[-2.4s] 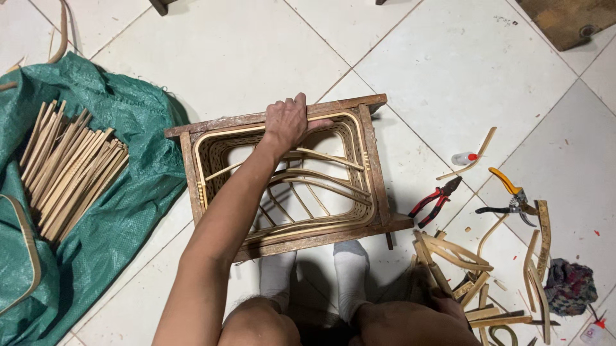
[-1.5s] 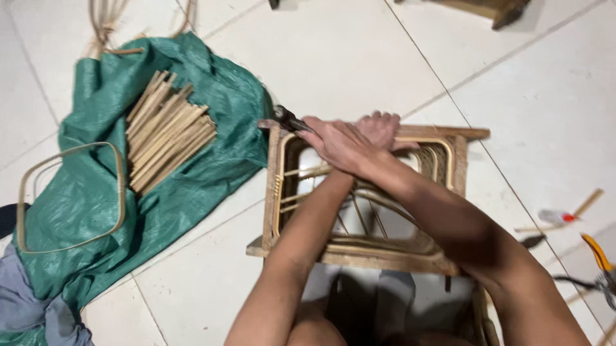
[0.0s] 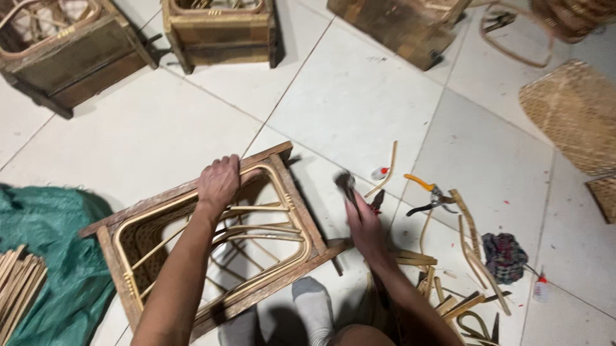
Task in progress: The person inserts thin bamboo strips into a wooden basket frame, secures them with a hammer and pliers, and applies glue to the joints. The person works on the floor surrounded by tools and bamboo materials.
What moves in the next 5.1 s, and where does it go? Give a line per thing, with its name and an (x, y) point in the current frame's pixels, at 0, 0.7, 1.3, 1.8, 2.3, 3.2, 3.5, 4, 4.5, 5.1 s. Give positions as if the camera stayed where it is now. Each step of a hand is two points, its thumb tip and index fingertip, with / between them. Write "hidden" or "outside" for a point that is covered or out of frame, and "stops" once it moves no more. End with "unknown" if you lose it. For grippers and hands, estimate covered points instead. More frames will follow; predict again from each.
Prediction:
wooden frame with woven basket: (214, 240) (213, 243) (209, 242) (217, 240) (210, 247) (187, 244) (213, 237) (212, 239) (204, 240) (206, 237)
ball-peen hammer: (350, 197) (359, 227) (340, 245) stops
red-handled pliers: (376, 203) (376, 203) (376, 203) (386, 220) (265, 218) (275, 226) (387, 259) (373, 241) (372, 232) (372, 232)
thin bamboo strip: hidden hidden hidden hidden hidden hidden hidden hidden (375, 193) (264, 232)
left hand: (250, 171)/(231, 170) (254, 177)/(229, 172) (261, 175)/(240, 166) (264, 172)/(245, 157) (266, 175)/(248, 146) (253, 180)/(235, 156) (247, 270)/(239, 240) (255, 300)/(241, 276) (263, 306)/(250, 280) (259, 301)/(247, 279)
right hand: (348, 205)/(350, 192) (354, 232)/(360, 226) (359, 233)/(365, 236) (381, 219)/(383, 221) (270, 225)/(260, 217) (282, 233)/(276, 233) (377, 271)/(382, 267) (378, 226)/(377, 214) (383, 194)/(382, 183) (245, 175)/(243, 163)

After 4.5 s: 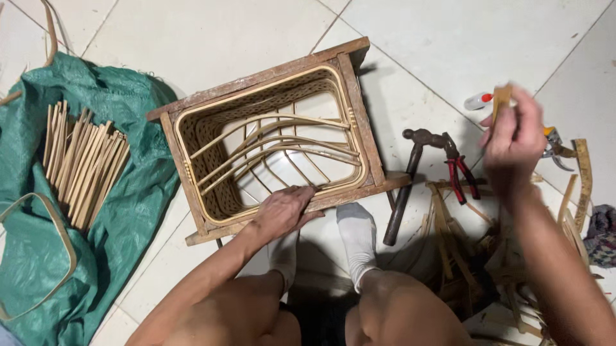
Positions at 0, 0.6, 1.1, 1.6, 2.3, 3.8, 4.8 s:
wooden frame with woven basket: (269, 144) (271, 142) (273, 144) (255, 141) (276, 135) (268, 140) (270, 127)
thin bamboo strip: (501, 106) (340, 146) (336, 140) (331, 144) (330, 101) stops
thin bamboo strip: hidden hidden hidden hidden (567, 191) (309, 151) (305, 105)
left hand: (324, 217)/(312, 190) (320, 212)/(309, 189) (296, 102)/(302, 76) (278, 93)/(301, 72) (300, 210)/(289, 183) (249, 99)/(273, 78) (278, 206)/(268, 190)
right hand: (498, 113)/(502, 97) (317, 72)/(317, 58) (312, 92)/(311, 80) (302, 101)/(300, 88) (547, 173)/(548, 169) (278, 100)/(273, 86) (525, 147)/(548, 142)

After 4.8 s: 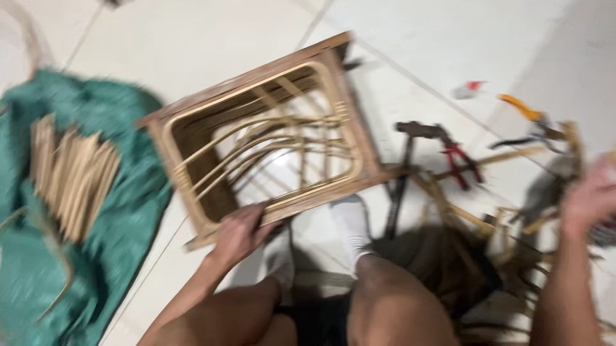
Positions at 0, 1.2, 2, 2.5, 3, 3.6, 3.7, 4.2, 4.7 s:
wooden frame with woven basket: (262, 142) (290, 141) (251, 141) (250, 137) (268, 135) (273, 128) (264, 131) (287, 127) (249, 135)
thin bamboo strip: (606, 161) (295, 157) (258, 122) (263, 134) stops
thin bamboo strip: hidden hidden hidden (553, 174) (453, 79) (258, 167) (260, 172) (270, 159) (237, 150)
left hand: (277, 224)/(266, 208) (242, 102)/(242, 74) (217, 128)/(224, 100) (261, 233)/(244, 209) (262, 231)/(247, 210) (257, 228)/(247, 207) (245, 217)/(237, 191) (206, 110)/(223, 86) (218, 214)/(207, 193)
right hand: (526, 141)/(550, 134) (259, 103)/(254, 89) (271, 162)/(272, 123) (538, 179)/(552, 180) (491, 91)/(504, 74) (222, 106)/(219, 87) (223, 109)/(221, 91) (234, 111)/(232, 98) (399, 158)/(405, 143)

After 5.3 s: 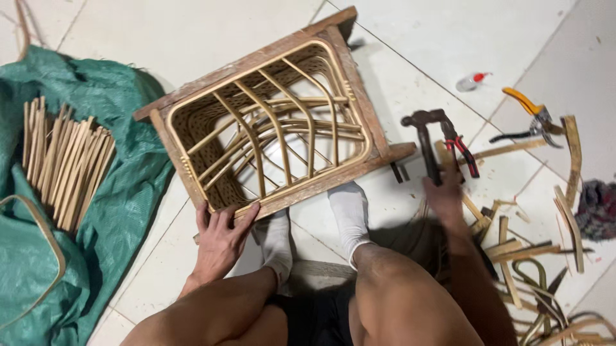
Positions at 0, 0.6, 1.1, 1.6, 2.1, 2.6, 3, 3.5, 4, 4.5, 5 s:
wooden frame with woven basket: (269, 125) (269, 130) (271, 131) (288, 135) (286, 125) (271, 129) (275, 127) (274, 138) (265, 133) (264, 131) (267, 122)
ball-peen hammer: (426, 149) (423, 189) (345, 197) (244, 217) (176, 176) (256, 90) (255, 67) (321, 24) (363, 71) (401, 168) (383, 191)
left hand: (245, 224)/(257, 202) (245, 226)/(265, 199) (246, 226)/(243, 203) (201, 206)/(206, 192) (186, 202)/(193, 190) (153, 96)/(150, 90) (221, 37)/(221, 77) (241, 33)/(235, 72) (244, 105)/(239, 103) (246, 223)/(263, 201) (251, 221)/(262, 199)
right hand: (427, 175)/(443, 158) (423, 206)/(428, 189) (359, 215)/(356, 190) (264, 226)/(248, 203) (196, 185)/(191, 164) (275, 107)/(272, 92) (278, 78)/(274, 69) (326, 34)/(319, 10) (376, 84)/(368, 72) (406, 188)/(408, 164) (389, 216)/(392, 195)

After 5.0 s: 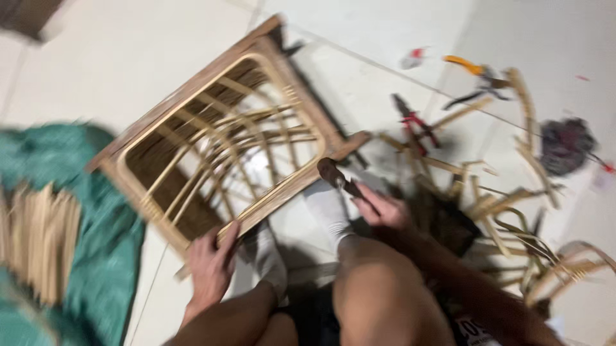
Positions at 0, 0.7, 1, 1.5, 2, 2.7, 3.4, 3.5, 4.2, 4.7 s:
wooden frame with woven basket: (221, 149) (208, 154) (234, 156) (223, 141) (209, 146) (240, 143) (216, 155) (216, 155) (222, 143) (217, 135)
ball-peen hammer: (346, 185) (378, 215) stops
thin bamboo strip: hidden hidden (526, 121) (208, 159) (222, 169) (233, 176) (342, 136) (394, 155) (394, 155) hidden
left hand: (230, 247)/(234, 223) (229, 251)/(203, 245) (231, 252)/(213, 233) (230, 251)/(212, 232) (159, 226)/(145, 214) (156, 169)/(157, 142) (152, 182)/(139, 172) (185, 218)/(166, 201) (212, 228)/(193, 217) (223, 230)/(201, 213)
right hand: (359, 207)/(356, 187) (443, 142)/(448, 148) (492, 106)/(506, 109) (149, 145)/(141, 125) (152, 155)/(147, 138) (180, 164)/(176, 149) (358, 153)/(371, 124) (449, 187)/(457, 171) (497, 182)/(491, 183) (476, 227)/(475, 211)

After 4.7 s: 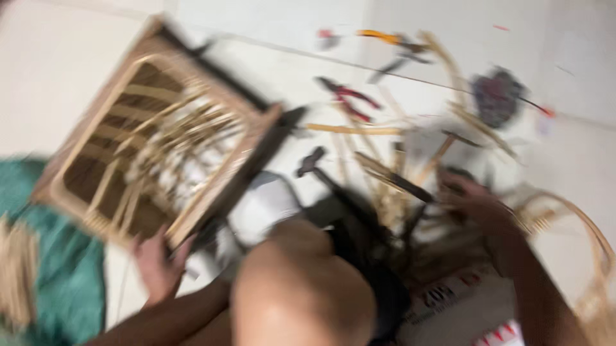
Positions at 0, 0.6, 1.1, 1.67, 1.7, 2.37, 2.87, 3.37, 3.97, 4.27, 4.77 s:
wooden frame with woven basket: (159, 144) (161, 142) (172, 134) (167, 133) (167, 133) (174, 130) (169, 161) (141, 122) (160, 123) (172, 107) (140, 117)
ball-peen hammer: (337, 190) (337, 190) (337, 190) (337, 190) (337, 190) (337, 190) (337, 190) (337, 190) (337, 190) (328, 178) (347, 167)
thin bamboo strip: (452, 187) (111, 146) (94, 178) (112, 177) (120, 179) (142, 186) (94, 82) stops
left hand: (192, 239)/(167, 225) (190, 246)/(168, 228) (182, 242)/(164, 226) (86, 181)/(63, 167) (86, 170)/(60, 154) (97, 163)/(91, 138) (158, 239)/(132, 228) (62, 170)/(17, 158) (129, 165)/(105, 155) (155, 192)/(147, 179) (168, 211)/(144, 203)
right hand: (445, 195)/(444, 179) (115, 132)/(107, 118) (96, 156)/(77, 139) (109, 157)/(94, 138) (114, 156)/(101, 138) (122, 161)/(108, 145) (243, 121)/(254, 113) (254, 83)/(259, 67) (273, 128)/(274, 108) (312, 174)/(315, 154) (371, 217)/(375, 209)

